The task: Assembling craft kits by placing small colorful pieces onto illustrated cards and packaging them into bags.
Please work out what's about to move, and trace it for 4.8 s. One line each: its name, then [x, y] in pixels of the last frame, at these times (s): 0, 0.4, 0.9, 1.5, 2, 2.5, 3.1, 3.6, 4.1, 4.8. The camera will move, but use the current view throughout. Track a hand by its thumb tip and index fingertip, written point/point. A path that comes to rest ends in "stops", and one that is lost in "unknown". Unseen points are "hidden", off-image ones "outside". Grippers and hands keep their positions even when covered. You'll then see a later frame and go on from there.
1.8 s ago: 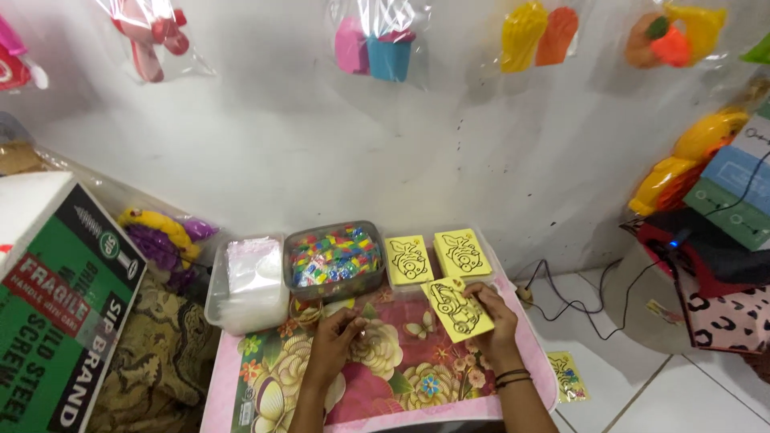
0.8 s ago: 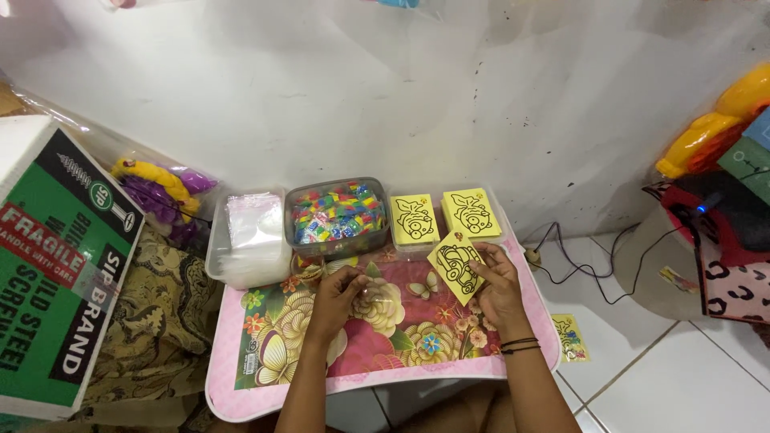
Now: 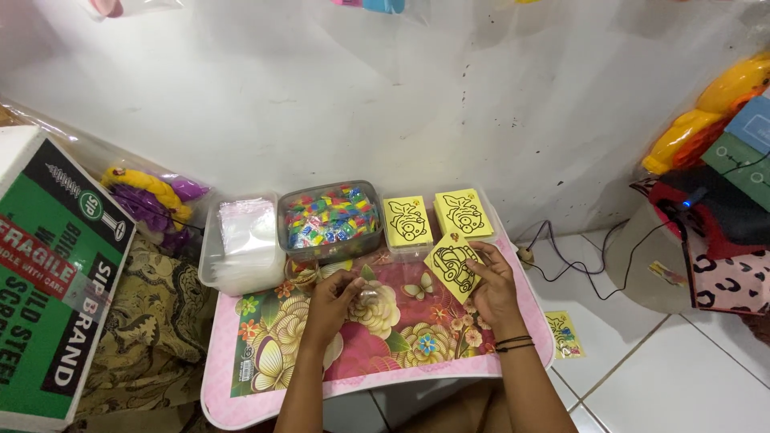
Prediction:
yellow card with car drawing: [456, 267] [452, 267] [453, 267] [450, 269] [450, 275] [444, 282] [437, 280] [427, 280] stops
clear plastic bag: [387, 289] [388, 287] [391, 280] [393, 282] [396, 283] [405, 281] stops
left hand: [361, 279]/[363, 286] [363, 278]/[365, 285] [365, 279]/[365, 285] [366, 280]/[367, 287] [367, 281]/[368, 289] [373, 288]/[371, 293] [369, 284]/[371, 291] [369, 288]/[371, 292] stops
right hand: [469, 262]/[473, 243] [466, 263]/[470, 244] [466, 262]/[468, 244] [465, 261]/[467, 245] [462, 263]/[461, 245] [446, 273]/[451, 254] [446, 272]/[454, 242] [431, 286]/[443, 242] [438, 279]/[451, 246] [439, 279]/[452, 247]

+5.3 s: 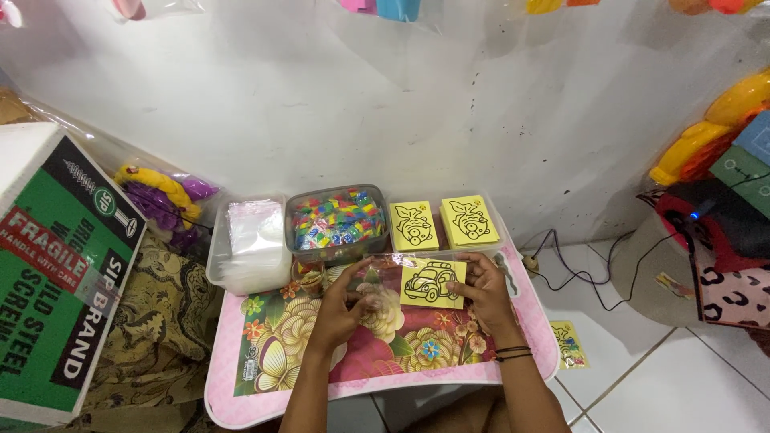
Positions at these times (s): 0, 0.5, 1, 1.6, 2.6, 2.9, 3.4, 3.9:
yellow card with car drawing: [433, 283] [433, 282] [427, 288] [412, 286] [402, 289] [398, 292] stops
left hand: [374, 294]/[371, 252] [372, 293]/[366, 244] [382, 297]/[382, 280] [382, 301]/[384, 292] stops
right hand: [443, 286]/[456, 256] [447, 286]/[459, 258] [452, 280]/[459, 257] [449, 282]/[453, 256] [451, 284]/[446, 260] [451, 287]/[440, 264] [445, 286]/[436, 273] [441, 290]/[432, 286]

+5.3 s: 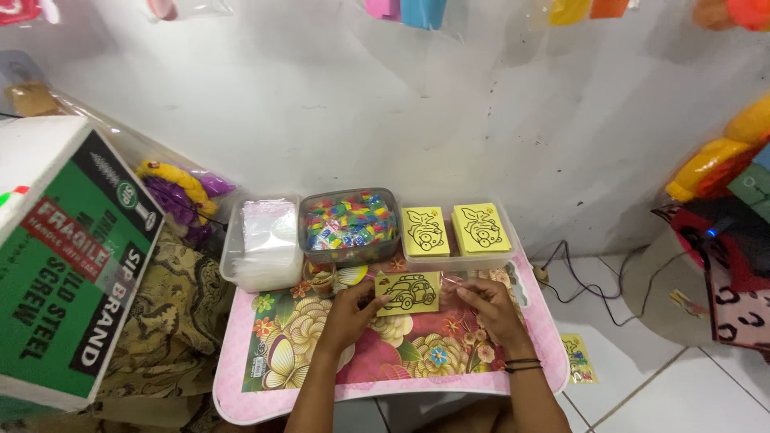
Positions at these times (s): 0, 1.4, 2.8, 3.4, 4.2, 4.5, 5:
yellow card with car drawing: [407, 292] [400, 286] [400, 292] [400, 297] [396, 307] stops
clear plastic bag: [421, 292] [408, 286] [419, 293] [413, 296] [409, 306] stops
strip of colorful small packets: hidden hidden [444, 288] [411, 290] [395, 293] stops
left hand: [391, 296]/[388, 301] [381, 290]/[387, 285] [382, 293]/[385, 287] [381, 298]/[386, 288] [381, 301]/[388, 294] [384, 297]/[387, 296] [386, 301]/[389, 302]
right hand: [455, 289]/[448, 284] [377, 226]/[392, 234] [462, 290]/[462, 277] [427, 293]/[430, 272] [407, 295]/[424, 294] [413, 299]/[417, 299] [410, 299]/[413, 299]

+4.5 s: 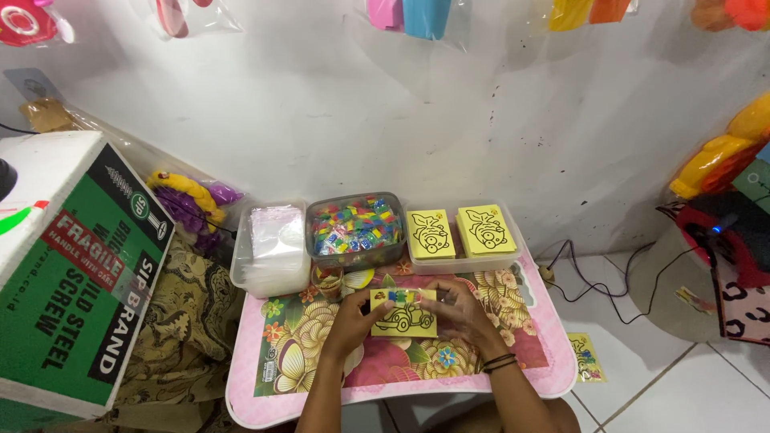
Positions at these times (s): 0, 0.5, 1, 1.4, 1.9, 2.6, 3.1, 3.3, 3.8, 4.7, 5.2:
left hand: [392, 301]/[394, 299] [394, 305]/[397, 306] [399, 310]/[398, 317] [396, 307]/[398, 318] [391, 310]/[391, 320] [396, 307]/[397, 319] stops

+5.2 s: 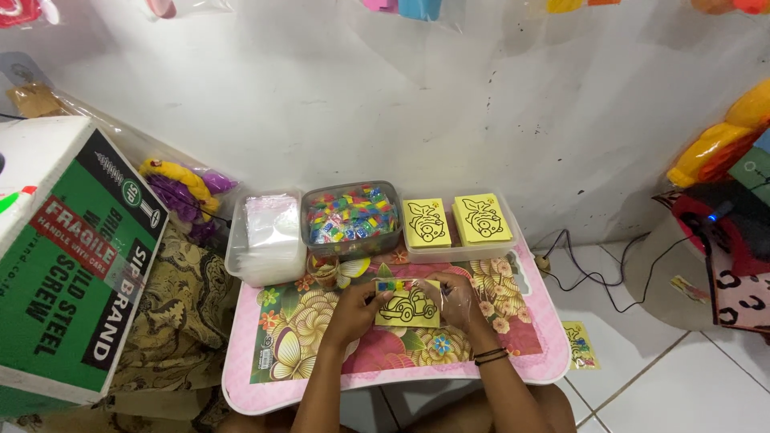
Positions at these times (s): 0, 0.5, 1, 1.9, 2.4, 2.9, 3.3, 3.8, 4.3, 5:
yellow card with car drawing: [408, 302] [398, 288] [399, 288] [393, 299] [394, 298] [398, 297] [399, 289] stops
clear plastic bag: [421, 302] [412, 286] [413, 285] [398, 298] [399, 297] [402, 296] [410, 287] stops
strip of colorful small packets: [397, 286] [385, 273] [384, 275] hidden hidden hidden [387, 274] [379, 271] stops
thin wooden stick: hidden hidden hidden hidden hidden [329, 266] [387, 246] [455, 266] hidden hidden
left hand: [391, 294]/[393, 303] [379, 282]/[386, 289] [377, 284]/[383, 290] [371, 287]/[381, 280] [371, 286]/[381, 272] [373, 291]/[382, 286] [380, 282]/[381, 288] [379, 279]/[387, 286] stops
right hand: [420, 282]/[417, 287] [472, 261]/[460, 271] [464, 261]/[457, 276] [342, 277]/[324, 262] [331, 276]/[328, 273] [333, 264]/[327, 266] [398, 238]/[393, 232] [459, 270]/[463, 272] [457, 280]/[460, 279] [457, 289]/[457, 281]

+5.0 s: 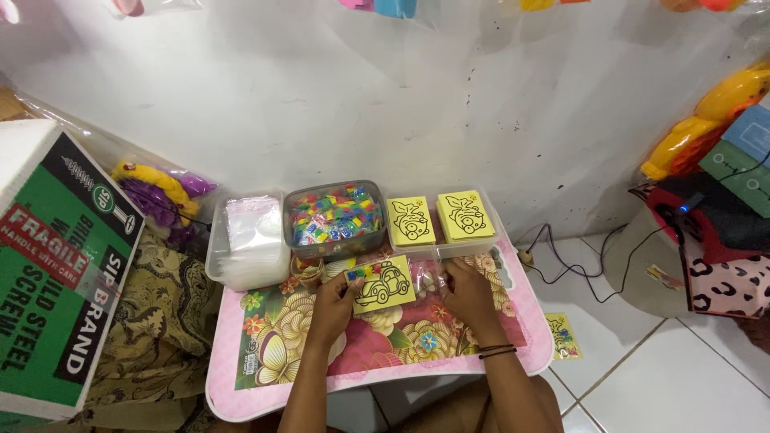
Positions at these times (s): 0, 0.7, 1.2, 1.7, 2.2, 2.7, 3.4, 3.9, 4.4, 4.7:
right hand: [442, 285]/[441, 278] [451, 275]/[454, 280] [450, 273]/[449, 260] [449, 267]/[443, 259] [451, 265]/[446, 262] [452, 264]/[450, 269] [456, 264]/[449, 266] [454, 264]/[451, 269] [451, 270]/[451, 270] [454, 268]/[466, 245]

